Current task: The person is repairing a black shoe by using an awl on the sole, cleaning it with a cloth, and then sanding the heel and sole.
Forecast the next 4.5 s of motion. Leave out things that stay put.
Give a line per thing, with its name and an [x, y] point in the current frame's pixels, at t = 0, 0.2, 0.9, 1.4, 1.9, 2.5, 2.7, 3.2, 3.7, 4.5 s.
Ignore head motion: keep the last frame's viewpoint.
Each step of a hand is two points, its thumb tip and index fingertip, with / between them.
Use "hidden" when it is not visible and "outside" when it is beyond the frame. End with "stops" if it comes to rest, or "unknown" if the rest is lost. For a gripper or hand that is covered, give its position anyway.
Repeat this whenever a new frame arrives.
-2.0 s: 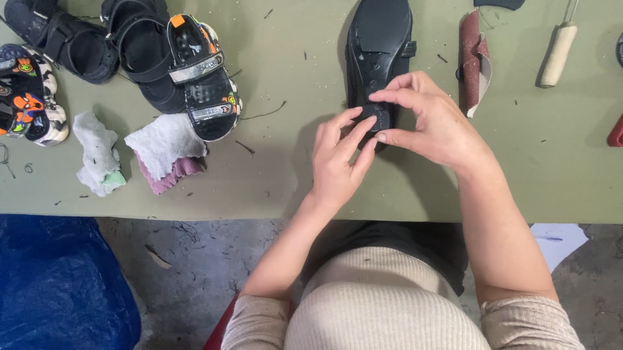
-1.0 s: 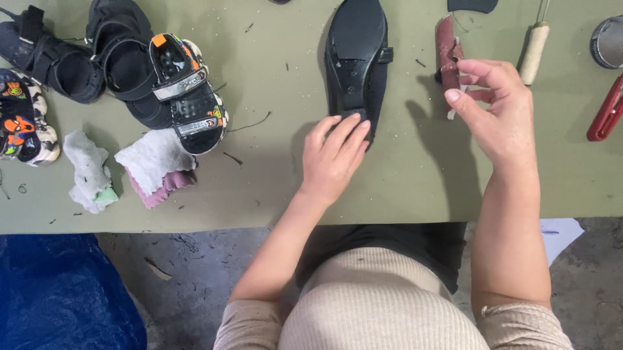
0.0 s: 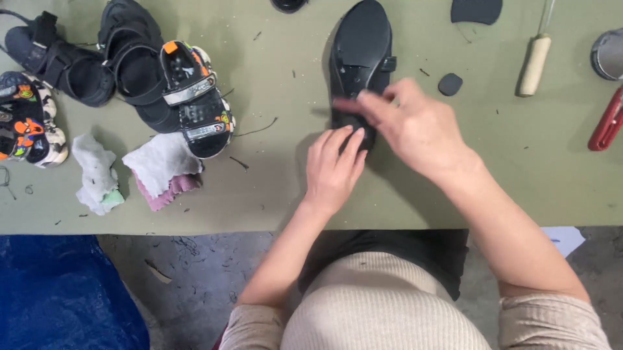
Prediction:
rolled red-brown sandpaper: [352, 105] [354, 92] [362, 99] [406, 83] [399, 73] [394, 113] [462, 73] [452, 68] [464, 72] [465, 76]
purple and grey cloth: [163, 169] [163, 169] [163, 169] [163, 169] [163, 169] [163, 169] [163, 169] [163, 169] [163, 169] [95, 201]
left hand: [362, 149]/[360, 131] [360, 149]/[359, 133] [360, 146]/[359, 132] [361, 147]/[360, 131] [369, 142]/[334, 109] [369, 144]/[338, 111] [369, 148]/[338, 114] [293, 162]/[273, 145] [144, 185]/[113, 183] [81, 220]/[70, 197]
right hand: [382, 110]/[364, 98] [372, 96]/[369, 91] [388, 102]/[377, 95] [416, 99]/[412, 77] [401, 99]/[406, 66] [409, 133]/[403, 108] [462, 103]/[461, 77] [466, 96]/[454, 70] [456, 98]/[465, 71] [465, 99]/[477, 76]

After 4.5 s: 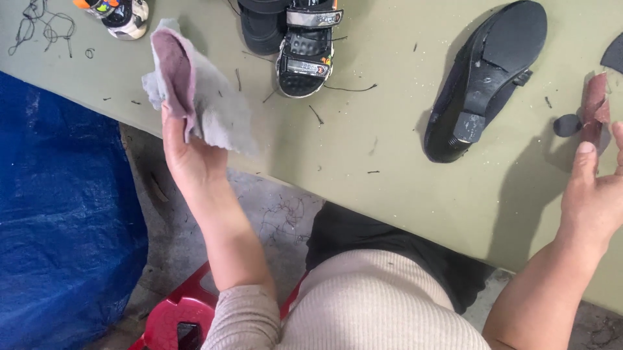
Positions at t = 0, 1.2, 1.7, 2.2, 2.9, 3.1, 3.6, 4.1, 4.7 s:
black heeled shoe: [484, 81] [484, 81] [484, 81] [484, 81] [484, 81] [484, 81] [484, 81] [503, 82] [496, 81]
purple and grey cloth: [198, 89] [334, 142] [437, 178] [433, 174] [305, 114] [321, 108] stops
green and grey cloth: [152, 87] [152, 87] [152, 87] [149, 59] [228, 77] [284, 86] [476, 129] outside [531, 10]
left hand: [183, 102]/[173, 74] [290, 105]/[299, 110] [336, 108]/[335, 109] [144, 76]/[147, 67] [227, 118]/[234, 101] [273, 119]/[285, 104] [423, 148]/[429, 136] [466, 88]/[512, 71] [471, 71]/[502, 51]
right hand: [590, 146]/[617, 127] [411, 194]/[443, 136] [491, 165]/[472, 157] [441, 171]/[439, 157] [317, 127]/[313, 107] [363, 117]/[362, 84] [479, 158]/[515, 125] outside [555, 33]/[522, 10]

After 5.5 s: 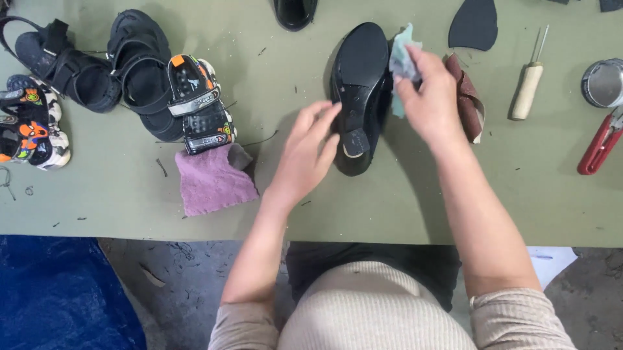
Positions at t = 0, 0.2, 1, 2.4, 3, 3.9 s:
black heeled shoe: [360, 97] [357, 98] [356, 97] [350, 108] [359, 105] [360, 107]
green and grey cloth: [404, 66] [394, 78] [382, 104] [269, 141] [316, 62] [324, 136]
left hand: [334, 136]/[339, 106] [350, 167]/[346, 128] [365, 160]/[354, 123] [287, 164]/[277, 146] [322, 69]/[330, 44] [333, 155]/[342, 140]
right hand: [403, 79]/[406, 46] [389, 107]/[392, 75] [384, 128]/[382, 99] [367, 180]/[386, 134] [356, 170]/[396, 130] [353, 171]/[398, 128]

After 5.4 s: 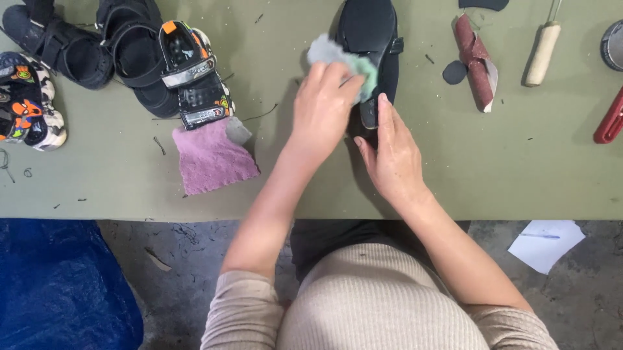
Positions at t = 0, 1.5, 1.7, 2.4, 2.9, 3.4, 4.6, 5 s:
black heeled shoe: [372, 63] [363, 55] [365, 58] [363, 56] [365, 50] [368, 57] stops
green and grey cloth: [346, 66] [402, 158] [421, 88] [401, 72] [444, 2] outside [393, 103] [392, 104]
left hand: [346, 93]/[353, 85] [375, 162]/[381, 151] [365, 130]/[368, 104] [368, 122]/[369, 98] [365, 125]/[364, 80] [340, 59]/[362, 34] [331, 69]/[363, 35] [328, 70]/[364, 35]
right hand: [362, 137]/[386, 99] [404, 164]/[405, 135] [413, 97]/[438, 63] [402, 99]/[404, 68] [453, 32]/outside outside [389, 107]/[390, 107] [387, 112]/[393, 110]

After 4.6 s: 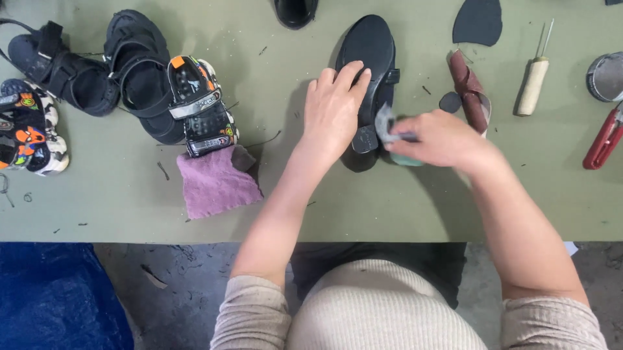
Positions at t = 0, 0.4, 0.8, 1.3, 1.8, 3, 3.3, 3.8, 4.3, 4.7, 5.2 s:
black heeled shoe: [367, 91] [368, 93] [366, 95] [364, 100] [365, 98] [359, 105] [359, 105] [359, 104] [364, 103] stops
green and grey cloth: [393, 134] [392, 135] [432, 149] [401, 128] [387, 193] [356, 203] [325, 197] [328, 68] [335, 166] [341, 127] [331, 31]
left hand: [333, 101]/[364, 70] [330, 102]/[364, 71] [362, 132]/[369, 104] [368, 153]/[369, 130] [369, 154]/[370, 131] [347, 197]/[333, 151] [320, 200]/[318, 170] [323, 72]/[315, 60] [332, 169]/[337, 157] [339, 140]/[339, 124] [312, 48]/[327, 18]
right hand: [390, 139]/[389, 137] [388, 143]/[393, 140] [427, 150]/[427, 156] [398, 138]/[404, 106] [384, 186]/[375, 172] [365, 224]/[357, 192] [350, 216]/[342, 192] [356, 170]/[383, 132] [356, 169]/[378, 134] [352, 160]/[381, 126] [370, 158]/[395, 127]

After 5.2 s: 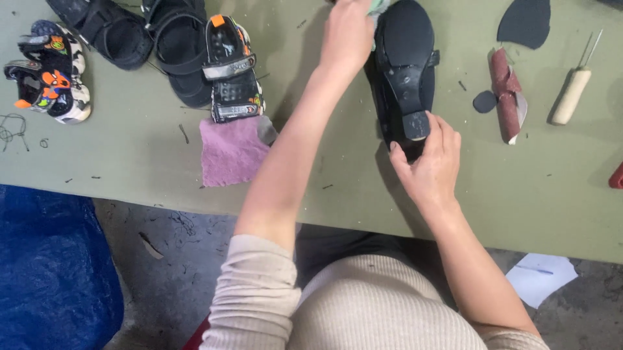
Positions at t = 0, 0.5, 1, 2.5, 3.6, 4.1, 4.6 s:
black heeled shoe: [404, 80] [407, 78] [418, 84] [408, 80] [400, 86] [406, 82] [406, 76]
green and grey cloth: [376, 10] [375, 101] [443, 35] [409, 81] [368, 145] [403, 179] [478, 66]
left hand: [354, 25]/outside [350, 107]/[356, 112] [403, 38]/[409, 39] [391, 93]/[399, 91] [372, 154]/[368, 138] [404, 182]/[406, 171] [365, 95]/[391, 71]
right hand: [398, 144]/[429, 114] [396, 144]/[429, 113] [398, 145]/[431, 113] [396, 148]/[429, 115] [390, 159]/[410, 131] [410, 177]/[405, 146] [484, 58]/[489, 36]

